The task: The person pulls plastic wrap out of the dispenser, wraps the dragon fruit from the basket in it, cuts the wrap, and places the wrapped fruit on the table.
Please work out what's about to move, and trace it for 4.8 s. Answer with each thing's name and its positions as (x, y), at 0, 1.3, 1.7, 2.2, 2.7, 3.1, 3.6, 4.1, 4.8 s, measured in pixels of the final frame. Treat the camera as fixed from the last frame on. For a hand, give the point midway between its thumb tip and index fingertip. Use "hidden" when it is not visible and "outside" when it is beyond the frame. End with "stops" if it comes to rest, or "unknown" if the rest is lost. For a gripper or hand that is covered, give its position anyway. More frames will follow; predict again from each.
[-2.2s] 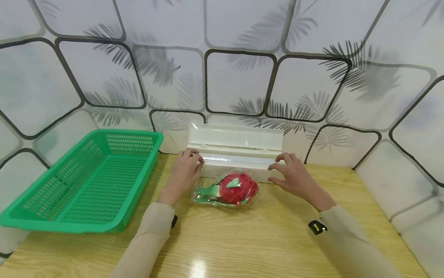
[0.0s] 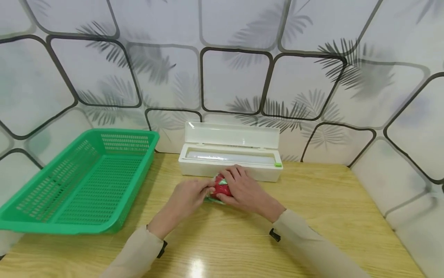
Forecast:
sheet of clear plastic wrap: (221, 188) (226, 188) (231, 188) stops
left hand: (216, 188) (209, 193) (234, 184) (234, 188) (233, 189) (233, 187) (234, 188) (234, 189) (227, 179)
right hand: (218, 183) (237, 168) (254, 175) (250, 169) (248, 173) (251, 175) (248, 175) (244, 181) (251, 188)

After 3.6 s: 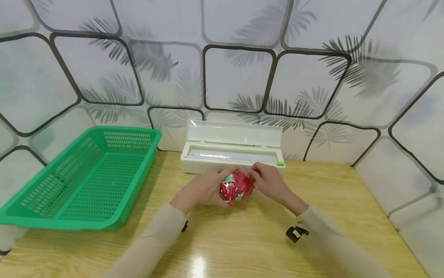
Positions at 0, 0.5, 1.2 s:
left hand: (236, 187) (236, 187) (229, 177)
right hand: (250, 174) (246, 180) (253, 187)

